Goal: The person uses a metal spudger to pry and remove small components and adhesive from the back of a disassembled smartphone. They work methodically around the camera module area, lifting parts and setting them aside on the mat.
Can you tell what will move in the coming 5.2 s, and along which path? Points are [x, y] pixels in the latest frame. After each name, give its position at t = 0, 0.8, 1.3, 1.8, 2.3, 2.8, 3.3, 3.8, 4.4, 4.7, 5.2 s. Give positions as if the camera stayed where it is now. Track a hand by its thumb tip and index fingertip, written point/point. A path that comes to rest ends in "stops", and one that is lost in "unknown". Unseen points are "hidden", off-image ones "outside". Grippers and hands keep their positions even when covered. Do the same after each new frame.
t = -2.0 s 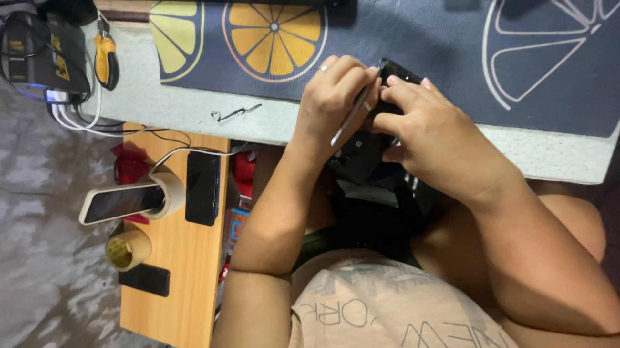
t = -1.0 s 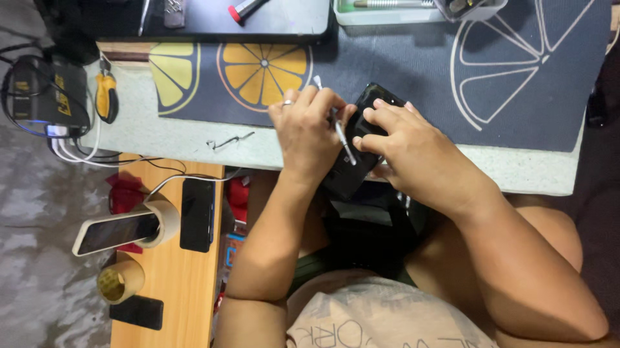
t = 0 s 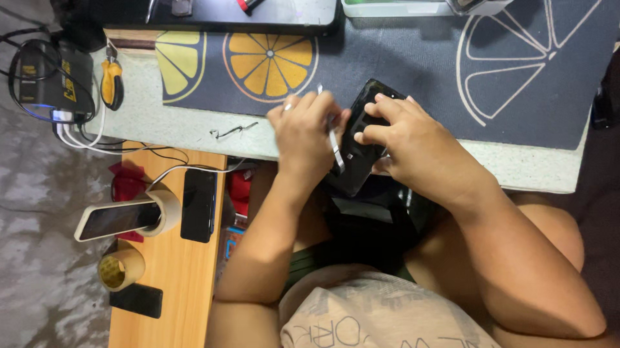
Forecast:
black disassembled smartphone: [366, 137] [365, 145] [365, 145] [368, 145] [369, 146] [367, 149] stops
metal spudger: [330, 130] [287, 103] [319, 145] [327, 151] [331, 153] [332, 141] [331, 152] [328, 153] [328, 152] [326, 158] [330, 148]
left hand: [349, 110]/[335, 115] [302, 83]/[308, 70] [338, 129]/[335, 121] [343, 132]/[336, 127] [347, 125]/[340, 125] stops
right hand: [374, 171]/[360, 138] [362, 173]/[362, 146] [372, 156]/[355, 122] [361, 162]/[353, 125] [361, 165]/[353, 128] [362, 167]/[353, 132] [363, 163]/[354, 129] [364, 166]/[354, 129] [364, 166]/[353, 132] [363, 168]/[353, 134] [362, 172]/[353, 136]

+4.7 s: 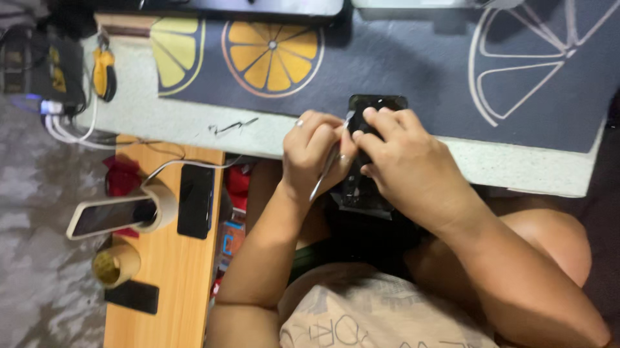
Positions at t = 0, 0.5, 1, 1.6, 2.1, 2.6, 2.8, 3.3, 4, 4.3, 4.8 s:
metal spudger: [330, 158] [334, 147] [343, 145] [345, 146] [346, 145] [345, 144] [343, 142] [338, 155] [337, 148] [332, 152] [334, 158]
left hand: [352, 124]/[341, 129] [348, 122]/[341, 125] [353, 121]/[346, 121] [356, 119]/[346, 124] [356, 120]/[346, 131] [353, 115]/[343, 127] [355, 113]/[345, 117] [351, 125]/[342, 130] [351, 120]/[339, 125] [351, 123]/[339, 127] [352, 127]/[337, 135]
right hand: [368, 169]/[359, 134] [368, 172]/[358, 135] [406, 137]/[381, 109] [420, 102]/[409, 76] unknown

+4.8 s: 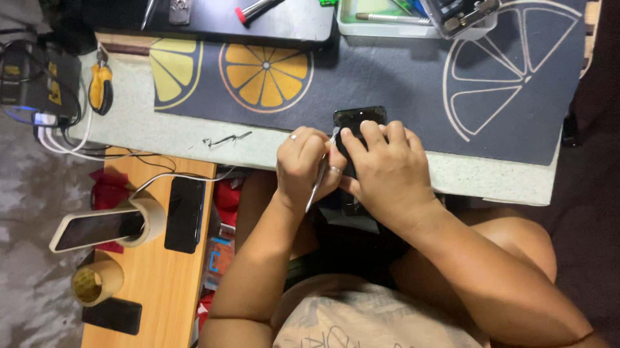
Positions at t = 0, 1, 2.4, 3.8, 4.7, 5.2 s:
metal spudger: [323, 170] [321, 172] [325, 160] [324, 164] [324, 164] [313, 125]
left hand: [339, 142]/[326, 149] [338, 142]/[325, 150] [335, 136]/[326, 141] [338, 138]/[328, 146] [336, 137]/[327, 143] [326, 115]/[327, 108]

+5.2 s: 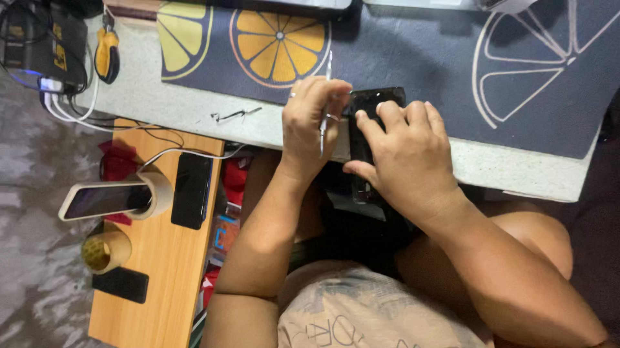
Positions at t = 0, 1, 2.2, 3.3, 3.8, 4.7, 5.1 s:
black disassembled smartphone: [378, 146] [403, 130] [410, 134] [414, 132] [412, 132] [408, 134] [409, 129]
metal spudger: [325, 104] [304, 146] [335, 154] [349, 133] [349, 127] [293, 147] [326, 158]
left hand: [340, 95]/[342, 86] [321, 136]/[323, 114] [344, 142]/[352, 128] [364, 123]/[370, 107] [365, 114]/[369, 100] [320, 132]/[317, 120] [345, 140]/[340, 134]
right hand: [349, 169]/[359, 112] [379, 159]/[378, 120] [387, 148]/[366, 111] [393, 147]/[370, 115] [391, 148]/[372, 119] [390, 149]/[364, 114] [391, 151]/[364, 109]

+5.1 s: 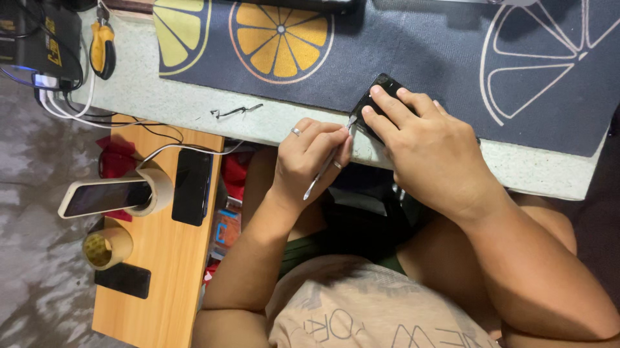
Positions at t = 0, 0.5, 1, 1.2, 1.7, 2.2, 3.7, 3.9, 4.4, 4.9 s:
black disassembled smartphone: [414, 129] [414, 131] [415, 131] [415, 131] [418, 130] [414, 130] [413, 127] [412, 128] [414, 126] [414, 116]
metal spudger: [329, 159] [331, 148] [334, 147] [344, 129] [347, 111] [328, 135] [321, 127] [325, 131] [322, 132] [295, 118]
left hand: [348, 139]/[343, 134] [353, 126]/[345, 124] [354, 124]/[347, 124] [362, 110]/[357, 108] [371, 92]/[364, 90] [350, 113]/[343, 113] [350, 114]/[343, 110] [350, 110]/[341, 112] [349, 110]/[342, 110] [328, 103]/[320, 95]
right hand: [395, 150]/[368, 108] [396, 148]/[368, 110] [398, 151]/[369, 109] [400, 153]/[370, 113] [398, 151]/[375, 121] [379, 157]/[363, 136] [383, 158]/[361, 136] [386, 159]/[362, 135] [382, 157]/[362, 134] [389, 152]/[366, 137]

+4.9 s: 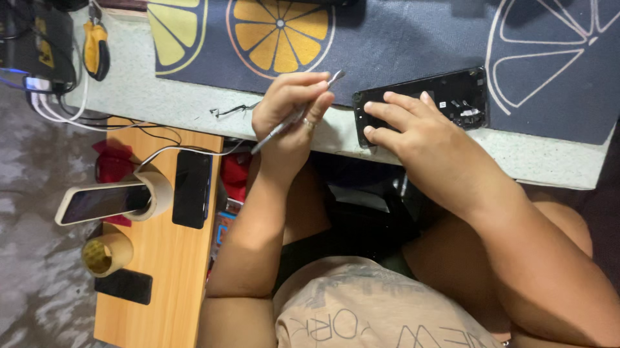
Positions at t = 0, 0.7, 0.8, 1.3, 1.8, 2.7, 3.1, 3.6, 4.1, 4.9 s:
black disassembled smartphone: [421, 107] [410, 70] [410, 68] [411, 68] [409, 69] [410, 68] [410, 73] stops
metal spudger: [298, 112] [314, 145] [313, 146] [331, 150] [324, 155] [330, 152] [326, 154] [328, 154] [330, 152] [326, 158]
left hand: [332, 96]/[324, 87] [331, 127]/[329, 115] [334, 129]/[331, 119] [338, 136]/[343, 121] [339, 131]/[339, 127] [341, 136]/[344, 125] [343, 136]/[343, 129] [345, 137]/[346, 125] [345, 136]/[347, 125] [347, 131]/[345, 130]
right hand: [396, 145]/[371, 131] [366, 141]/[378, 120] [367, 138]/[371, 110] [368, 138]/[365, 102] [368, 137]/[364, 107] [370, 141]/[366, 113] stops

